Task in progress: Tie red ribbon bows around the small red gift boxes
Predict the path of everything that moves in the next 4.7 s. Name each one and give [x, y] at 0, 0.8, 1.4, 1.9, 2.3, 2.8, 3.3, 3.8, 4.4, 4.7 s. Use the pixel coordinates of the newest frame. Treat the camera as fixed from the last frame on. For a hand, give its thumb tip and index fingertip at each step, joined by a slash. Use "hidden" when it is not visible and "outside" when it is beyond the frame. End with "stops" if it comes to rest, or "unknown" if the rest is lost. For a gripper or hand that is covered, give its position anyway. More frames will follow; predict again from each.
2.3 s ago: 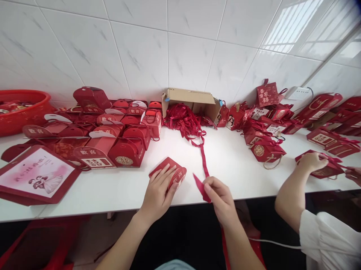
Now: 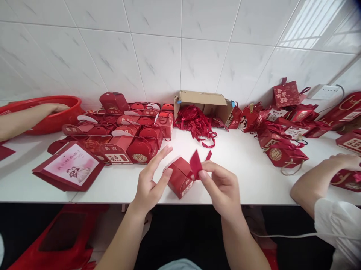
small red gift box with gold characters: [180, 177] [177, 176] [178, 178] [180, 181] [182, 180] [184, 179] [187, 182] stops
red satin ribbon: [197, 166] [181, 172] [182, 174] [185, 176] [184, 170] [186, 172] [190, 175] [187, 177] [187, 178] [185, 176]
left hand: [171, 169]/[170, 148] [167, 160]/[173, 155] [167, 164]/[173, 157] [167, 163]/[172, 167] [154, 173]/[152, 177] [174, 166]/[173, 176] [173, 175]/[165, 184] [172, 176]/[169, 177] [171, 196]/[172, 188] [161, 183]/[161, 176]
right hand: [200, 171]/[193, 176] [181, 167]/[178, 173] [182, 167]/[179, 174] [183, 168]/[181, 174] [202, 162]/[199, 162] [198, 178]/[203, 182] [202, 171]/[210, 181] [201, 174]/[204, 181] [203, 183]/[197, 182] [214, 176]/[209, 172]

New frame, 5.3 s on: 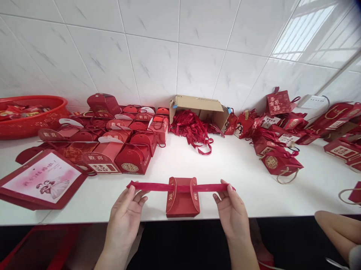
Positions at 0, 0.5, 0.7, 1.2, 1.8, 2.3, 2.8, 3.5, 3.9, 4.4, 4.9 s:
small red gift box with gold characters: [183, 197] [183, 197] [183, 197] [183, 197] [183, 197] [183, 197] [183, 197] [183, 198] [184, 200] [190, 203] [184, 202]
red satin ribbon: [182, 188] [182, 193] [183, 197] [184, 205] [185, 175] [186, 171] [180, 190] [183, 195] [185, 194] [197, 192] [188, 191]
left hand: [136, 186]/[134, 189] [152, 164]/[148, 156] [163, 157]/[161, 152] [174, 161]/[176, 161] [183, 164]/[183, 153] [163, 166]/[161, 150] [147, 191]/[147, 187] [173, 194]/[154, 200] [174, 193]/[161, 199] [190, 190]/[192, 186] [177, 189]/[178, 180]
right hand: [229, 186]/[226, 185] [224, 166]/[220, 158] [218, 159]/[211, 152] [210, 155]/[204, 153] [201, 173]/[186, 178] [229, 172]/[221, 166] [236, 186]/[234, 177] [198, 191]/[207, 201] [208, 198]/[214, 209] [212, 205]/[205, 199] [191, 190]/[186, 193]

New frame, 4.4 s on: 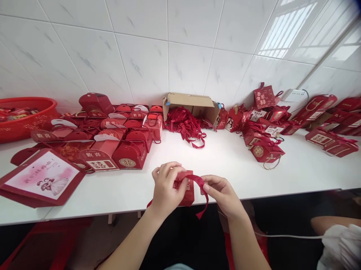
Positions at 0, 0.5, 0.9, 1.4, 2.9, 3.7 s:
small red gift box with gold characters: [184, 188] [180, 186] [178, 186] [178, 189] [172, 198] [176, 194]
red satin ribbon: [190, 177] [182, 178] [179, 178] [180, 172] [175, 181] [179, 178]
left hand: [183, 176]/[185, 173] [172, 176]/[172, 169] [168, 183]/[163, 192] [184, 158]/[185, 156] [177, 183]/[177, 179] [179, 177]/[178, 173]
right hand: [202, 186]/[197, 183] [185, 176]/[180, 180] [183, 176]/[179, 180] [179, 178]/[182, 190] [181, 181]/[179, 183] [181, 180]/[178, 186]

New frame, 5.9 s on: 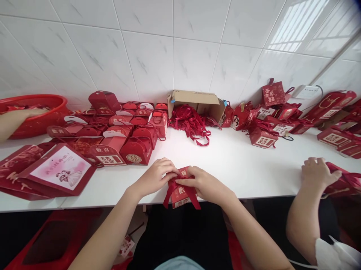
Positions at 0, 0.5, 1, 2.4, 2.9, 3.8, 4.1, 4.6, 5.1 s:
red satin ribbon: [180, 182] [180, 181] [180, 182] [181, 181] [183, 179] [187, 179] stops
left hand: [177, 173]/[180, 176] [175, 167]/[181, 172] [179, 174]/[179, 179] [185, 171]/[179, 178] [186, 176]/[180, 176] [186, 179]/[182, 177] [187, 174]/[180, 175] [188, 178]/[179, 178] [189, 181]/[183, 176]

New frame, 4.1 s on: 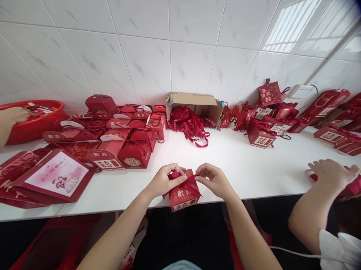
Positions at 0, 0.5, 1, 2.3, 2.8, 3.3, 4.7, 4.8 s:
small red gift box with gold characters: [184, 191] [183, 192] [184, 193] [203, 185] [249, 141] stops
red satin ribbon: [186, 181] [187, 181] [188, 181] [204, 176] [251, 133] stops
red gift box with pink wedding picture: [54, 175] [54, 175] [54, 175] [54, 175] [96, 184] [130, 192] [164, 185] [168, 185]
left hand: [187, 177]/[179, 179] [187, 181]/[179, 181] [188, 185]/[182, 179] [111, 181]/[72, 177] unknown
right hand: [195, 178]/[197, 175] [198, 173]/[203, 173] [197, 178]/[197, 180] [208, 195]/[222, 165] [225, 176]/[234, 168] [221, 179]/[225, 171] [208, 124]/[210, 123] [211, 128]/[213, 127]

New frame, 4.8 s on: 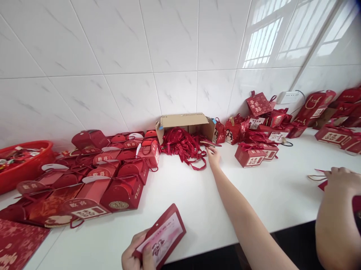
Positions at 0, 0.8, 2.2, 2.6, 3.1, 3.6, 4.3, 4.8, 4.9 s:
red gift box with pink wedding picture: [161, 238] [164, 224] [157, 230] [157, 230] [157, 230] [171, 239] [176, 251] stops
red leather handle strap: [210, 146] [207, 208] outside outside outside [177, 254] [178, 242] stops
left hand: [152, 239]/[152, 236] [156, 223]/[149, 215] outside outside [158, 255]/[152, 241] [164, 227]/[159, 212] [172, 232]/[175, 231] stops
right hand: [208, 147]/[209, 145] [215, 199]/[216, 194] outside outside outside [191, 254]/[189, 255] [189, 238]/[181, 237] [189, 236]/[183, 237] [189, 233]/[187, 229]

